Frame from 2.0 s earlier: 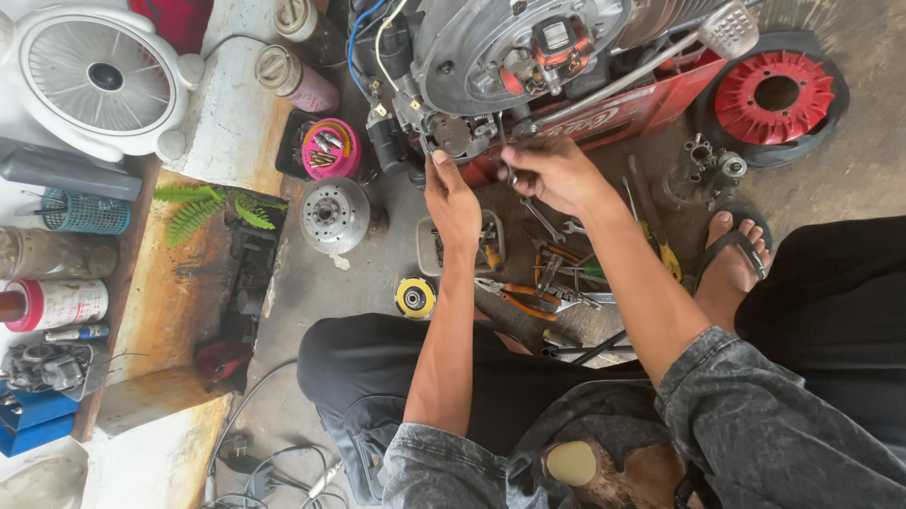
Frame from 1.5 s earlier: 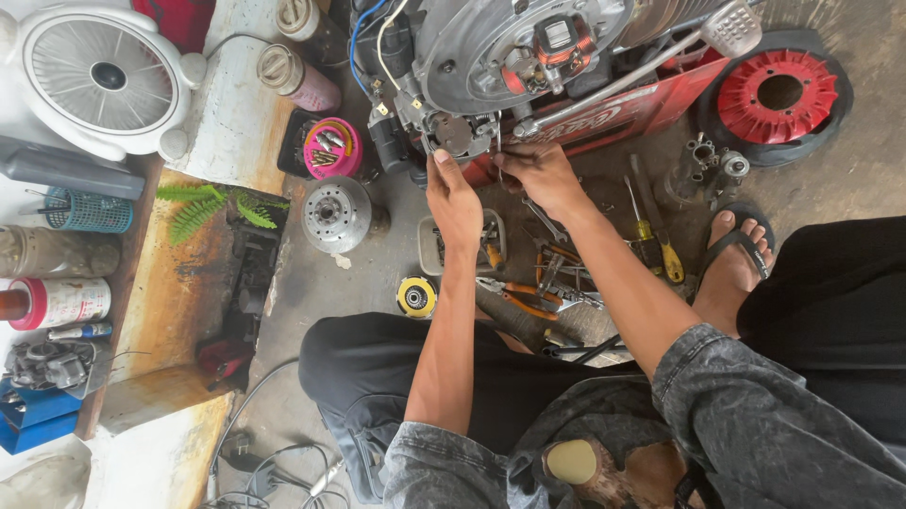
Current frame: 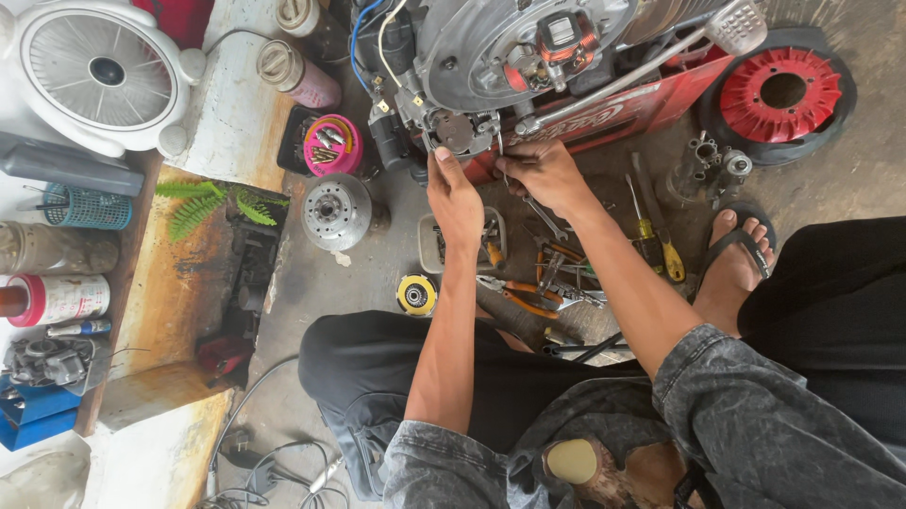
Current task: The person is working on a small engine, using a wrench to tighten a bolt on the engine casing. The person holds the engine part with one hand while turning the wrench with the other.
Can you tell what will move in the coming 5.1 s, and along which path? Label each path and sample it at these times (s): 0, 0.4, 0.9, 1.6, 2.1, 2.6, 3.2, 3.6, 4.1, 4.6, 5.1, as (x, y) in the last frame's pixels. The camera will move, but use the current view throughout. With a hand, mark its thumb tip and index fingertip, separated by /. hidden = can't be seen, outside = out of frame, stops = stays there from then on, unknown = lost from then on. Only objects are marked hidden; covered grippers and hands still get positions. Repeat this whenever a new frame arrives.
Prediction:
silver wrench with socket end: (501, 143) (501, 138) (505, 141) (501, 138) (494, 151) (498, 152) (505, 149) (507, 150) (503, 158) (580, 200) (591, 201)
right hand: (498, 163)/(496, 154) (497, 147)/(494, 141) (503, 148)/(501, 154) (496, 152)/(492, 152) (493, 144)/(493, 142) (493, 135)/(490, 153) (498, 137)/(499, 169) (499, 138)/(501, 165) (506, 161)/(501, 170) (595, 211)/(607, 211) (604, 206)/(605, 196)

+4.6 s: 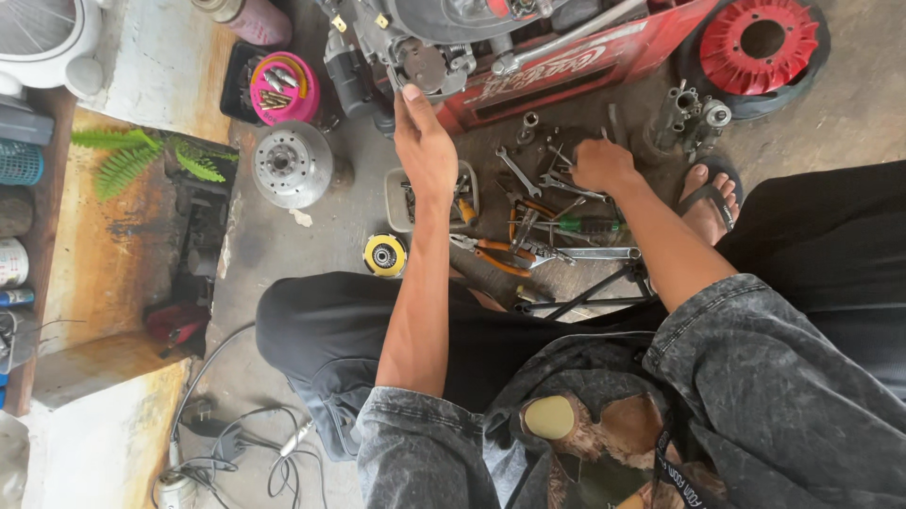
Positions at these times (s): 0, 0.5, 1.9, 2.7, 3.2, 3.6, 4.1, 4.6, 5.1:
left hand: (408, 93)/(421, 82) (411, 93)/(410, 81) (410, 91)/(402, 80) stops
right hand: (571, 169)/(583, 170) (580, 165)/(581, 154) (547, 148)/(539, 143) (487, 83)/(494, 89) (492, 55)/(488, 75) (495, 53)/(480, 78) (496, 53)/(483, 73) (491, 52)/(482, 73) (491, 46)/(479, 69)

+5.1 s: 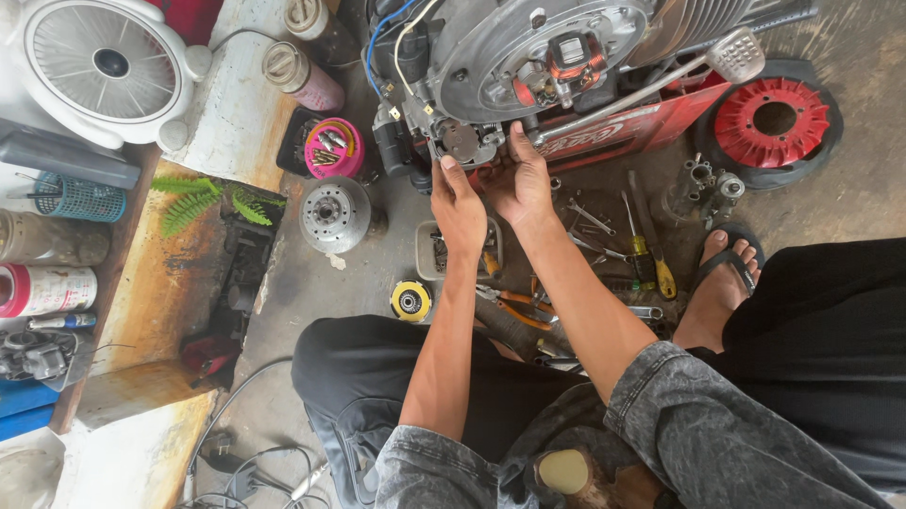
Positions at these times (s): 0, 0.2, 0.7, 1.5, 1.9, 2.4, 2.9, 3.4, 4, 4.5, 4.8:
silver wrench with socket end: (590, 218) (590, 218) (590, 218) (590, 218) (590, 218) (590, 218) (590, 218) (581, 211) (532, 191) (524, 169) (527, 163)
left hand: (445, 156)/(436, 146) (444, 156)/(435, 145) (445, 157)/(433, 144) (444, 155)/(433, 143) (444, 154)/(433, 143) (444, 156)/(436, 146) (445, 165)/(446, 148) (443, 156)/(442, 148) (455, 165)/(449, 152) (524, 147)/(514, 145) (520, 138)/(514, 138)
right hand: (517, 121)/(506, 139) (516, 118)/(504, 140) (517, 128)/(508, 140) (515, 126)/(507, 142) (514, 129)/(508, 140) (513, 126)/(505, 147) (570, 201)/(571, 200) (592, 223)/(600, 218) (533, 203)/(536, 199) (526, 187)/(524, 180) (528, 185)/(525, 178)

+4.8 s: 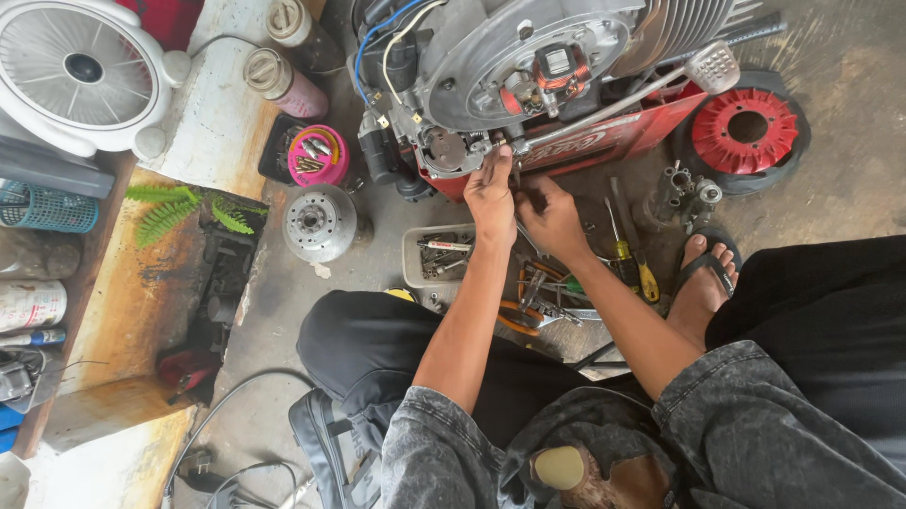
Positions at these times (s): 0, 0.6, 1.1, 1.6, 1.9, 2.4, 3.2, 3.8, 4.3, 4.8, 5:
right hand: (518, 195)/(515, 188) (521, 193)/(517, 185) (523, 192)/(519, 185) (522, 190)/(517, 185) (523, 189)/(518, 183) (524, 189)/(522, 184) (528, 165)/(535, 159) (533, 166)/(537, 173) (522, 182)/(528, 190) (506, 182)/(512, 192) (498, 175)/(503, 184)

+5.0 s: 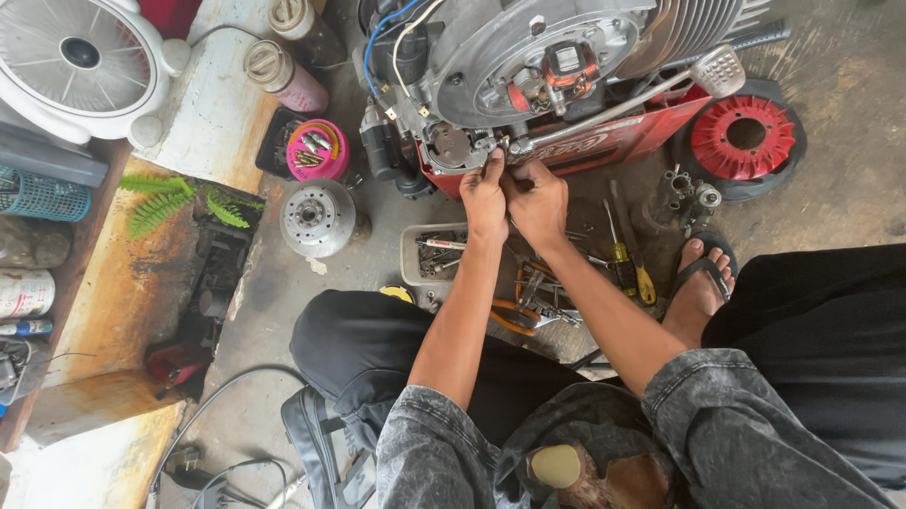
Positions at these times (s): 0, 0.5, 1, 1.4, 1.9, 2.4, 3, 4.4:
silver wrench with socket end: (510, 168) (538, 131) (538, 162) (522, 174) (513, 173) (509, 172) (504, 167) (522, 172)
left hand: (500, 148)/(503, 151) (503, 149)/(509, 157) (511, 146)/(510, 149) (509, 150)/(507, 155) (510, 144)/(510, 147) (507, 150)/(508, 152) (493, 170)/(477, 150) (506, 147)/(507, 153)
right hand: (503, 174)/(507, 182) (532, 139)/(536, 138) (542, 165)/(543, 168) (527, 186)/(531, 192) (513, 184)/(517, 192) (500, 174)/(504, 181) (495, 170)/(501, 176) (525, 180)/(527, 184)

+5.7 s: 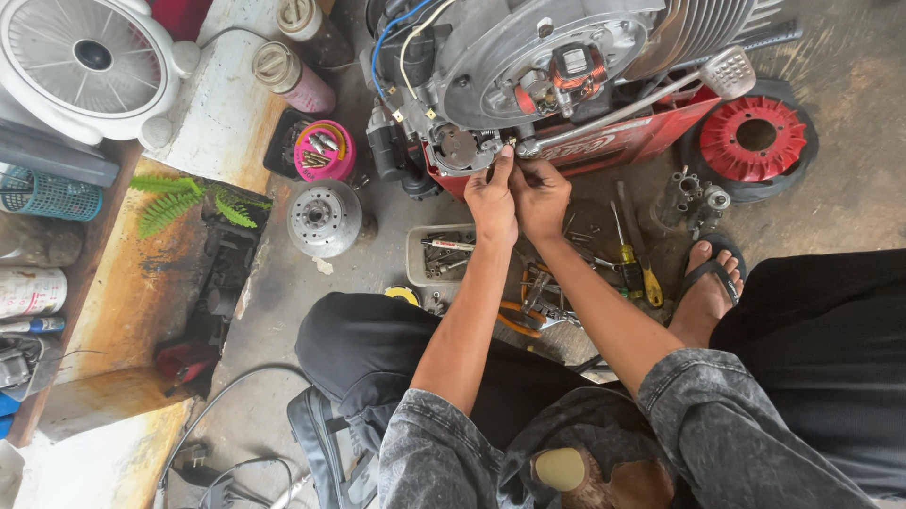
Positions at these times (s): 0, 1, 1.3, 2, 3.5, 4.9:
silver wrench with socket end: (518, 167) (556, 140) (529, 171) (517, 172) (546, 146) (516, 171)
right hand: (512, 168)/(513, 170) (551, 136)/(553, 135) (534, 181)/(535, 183) (514, 174)/(511, 177) (543, 146)/(559, 140) (512, 178)/(519, 184)

